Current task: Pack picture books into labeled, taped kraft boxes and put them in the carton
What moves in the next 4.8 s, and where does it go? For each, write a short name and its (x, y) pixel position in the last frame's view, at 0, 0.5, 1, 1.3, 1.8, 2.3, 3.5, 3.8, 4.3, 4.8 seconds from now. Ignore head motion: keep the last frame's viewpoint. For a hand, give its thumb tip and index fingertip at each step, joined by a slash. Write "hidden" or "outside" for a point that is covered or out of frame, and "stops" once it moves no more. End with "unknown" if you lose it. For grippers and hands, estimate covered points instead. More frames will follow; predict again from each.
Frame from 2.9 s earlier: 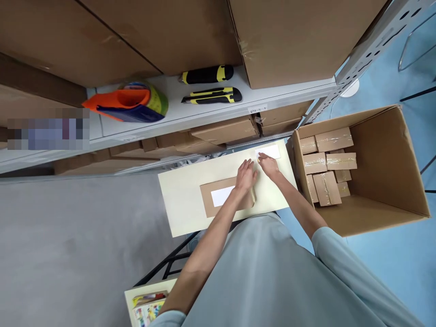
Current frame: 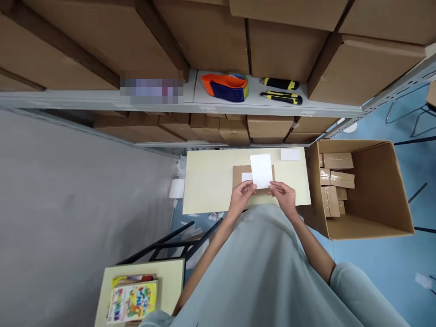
white adhesive label: (262, 171) (244, 174) (252, 178) (255, 178) (255, 178) (244, 184) (219, 179) (222, 180) (235, 176) (256, 178)
white label backing paper: hidden hidden hidden hidden hidden hidden (135, 167) (122, 156) hidden hidden
left hand: (257, 185)/(256, 183) (231, 189)/(235, 193) (234, 202)/(235, 202) (236, 201)/(237, 201) (242, 201)/(241, 202) (244, 194)/(244, 197) (125, 176)/(127, 175) (132, 165)/(122, 158) (226, 190)/(224, 189) (247, 179)/(248, 182)
right hand: (268, 186)/(267, 184) (239, 197)/(240, 193) (242, 190)/(247, 184) (245, 190)/(249, 184) (248, 189)/(252, 184) (241, 196)/(245, 192) (212, 179)/(219, 184) (213, 180)/(222, 184) (230, 178)/(236, 183) (265, 174)/(264, 180)

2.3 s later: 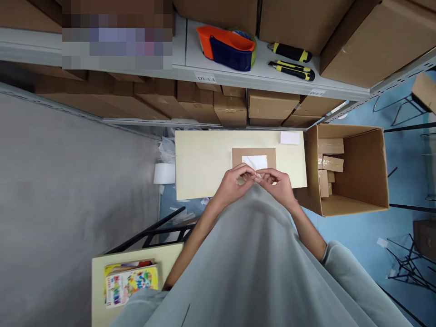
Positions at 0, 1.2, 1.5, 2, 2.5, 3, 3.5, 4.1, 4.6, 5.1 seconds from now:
white adhesive label: (253, 166) (213, 160) (217, 161) (237, 156) (263, 160) (267, 161) (261, 167) (257, 176) (253, 161) (254, 161)
white label backing paper: hidden (114, 146) (91, 131) hidden hidden hidden hidden hidden hidden hidden
left hand: (257, 176)/(256, 179) (103, 156)/(105, 155) (109, 144)/(91, 134) (235, 171)/(232, 171) (256, 161)/(255, 164) (265, 161)/(261, 167) (256, 169)/(255, 174) (257, 177)/(255, 184) (255, 167)/(252, 173) (255, 166)/(251, 172)
right hand: (255, 177)/(255, 174) (221, 159)/(227, 165) (223, 160)/(230, 166) (242, 158)/(246, 164) (276, 156)/(273, 162) (272, 161)/(273, 165) (267, 166)/(269, 169) (264, 173)/(264, 175) (257, 153)/(256, 156) (257, 153)/(256, 156)

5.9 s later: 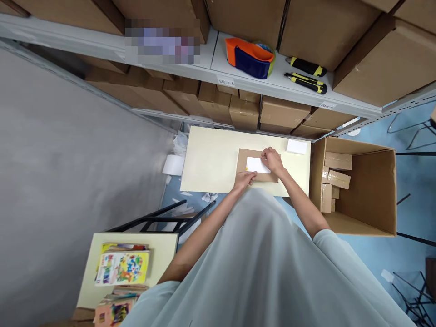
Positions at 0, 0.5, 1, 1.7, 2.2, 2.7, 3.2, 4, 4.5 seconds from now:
white adhesive label: (258, 165) (258, 165) (258, 165) (259, 165) (259, 165) (259, 165) (258, 165) (259, 166) (260, 150)
left hand: (258, 169)/(255, 175) (254, 169)/(254, 157) (255, 168)/(257, 157) (257, 171)/(259, 158) (256, 171)/(258, 158) (253, 169)/(254, 157) (251, 169)/(253, 157) (246, 180)/(241, 164) (238, 164)/(237, 155)
right hand: (264, 158)/(262, 157) (262, 174)/(263, 162) (258, 169)/(263, 158) (262, 168)/(262, 157) (262, 170)/(265, 158) (265, 171)/(267, 159) (265, 170)/(267, 159) (270, 180)/(277, 170) (274, 169)/(275, 166)

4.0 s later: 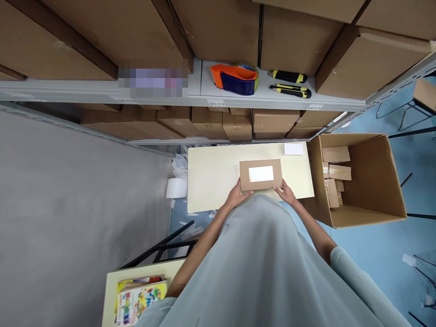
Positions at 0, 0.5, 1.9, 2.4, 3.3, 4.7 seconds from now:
small flat kraft box: (261, 174) (259, 165) (249, 166) stops
white adhesive label: (261, 174) (259, 159) (249, 165) stops
orange and blue tape dispenser: (235, 79) (235, 79) (228, 79) (233, 79) (281, 171) (289, 186)
left hand: (252, 190)/(244, 175) (242, 176)/(239, 168) (222, 94)/(227, 78) (227, 109)/(230, 99) (272, 176)/(273, 172) (284, 180)/(284, 182)
right hand: (274, 186)/(279, 174) (276, 175)/(277, 171) (239, 90)/(235, 79) (238, 93)/(238, 84) (278, 175)/(273, 173) (287, 196)/(285, 189)

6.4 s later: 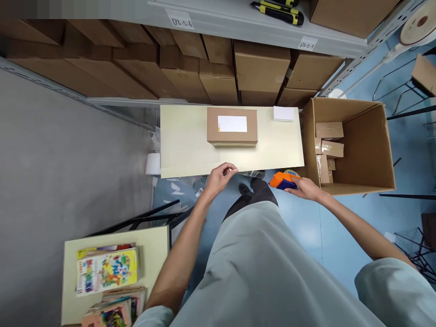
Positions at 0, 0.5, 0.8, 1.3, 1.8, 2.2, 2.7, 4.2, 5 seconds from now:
small flat kraft box: (232, 125) (232, 125) (232, 125) (232, 125) (231, 122) (235, 115) (237, 117) (245, 131) (243, 130)
white adhesive label: (232, 124) (232, 124) (232, 124) (232, 124) (231, 121) (235, 111) (235, 114) (242, 128) (244, 127)
orange and blue tape dispenser: (285, 181) (275, 150) (273, 145) (272, 144) (271, 143) (259, 149) (264, 150) (278, 142) (260, 154)
left hand: (237, 168)/(235, 170) (234, 151)/(233, 152) (231, 147)/(230, 148) (230, 144)/(230, 148) (244, 124)/(236, 131) (242, 112)/(219, 102) (253, 112)/(241, 103) (261, 132)/(247, 119) (256, 129)/(238, 118)
right hand: (284, 188)/(287, 183) (274, 157)/(278, 151) (271, 152)/(275, 147) (270, 150)/(275, 147) (270, 150)/(272, 145) (260, 155)/(260, 151) (269, 155)/(266, 153) (281, 145)/(279, 143) (267, 157)/(261, 155)

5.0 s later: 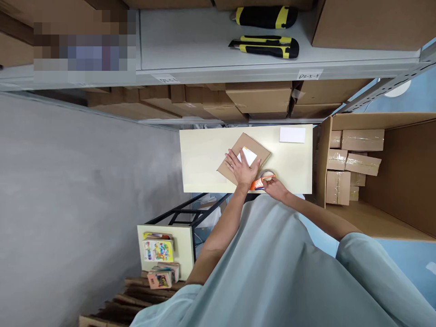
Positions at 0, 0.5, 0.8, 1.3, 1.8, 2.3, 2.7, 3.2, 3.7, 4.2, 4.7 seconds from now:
small flat kraft box: (244, 162) (244, 160) (247, 160) (241, 160) (239, 159) (243, 162) (243, 163) (240, 163) (233, 169) stops
white adhesive label: (245, 159) (246, 157) (249, 158) (240, 160) (235, 160) (239, 163) (239, 162) (237, 162) (234, 167) stops
orange and blue tape dispenser: (262, 182) (299, 184) (296, 162) (281, 169) (273, 183) (296, 166) (287, 163) (286, 153) (196, 101) (134, 16) (145, 20)
left hand: (258, 160)/(239, 149) (258, 160)/(239, 148) (261, 162)/(245, 148) (260, 159)/(245, 142) (262, 163)/(257, 148) (267, 168)/(263, 154) (267, 167)/(264, 154) (264, 167)/(261, 153) (207, 140)/(204, 116) (176, 88)/(170, 57) (202, 139)/(200, 122)
right hand: (268, 186)/(264, 182) (299, 191)/(301, 186) (295, 169)/(298, 162) (284, 175)/(282, 169) (280, 189)/(276, 185) (296, 173)/(298, 166) (283, 167)/(289, 165) (281, 158)/(291, 156) (215, 123)/(220, 115) (159, 41)/(170, 33) (201, 75)/(205, 45)

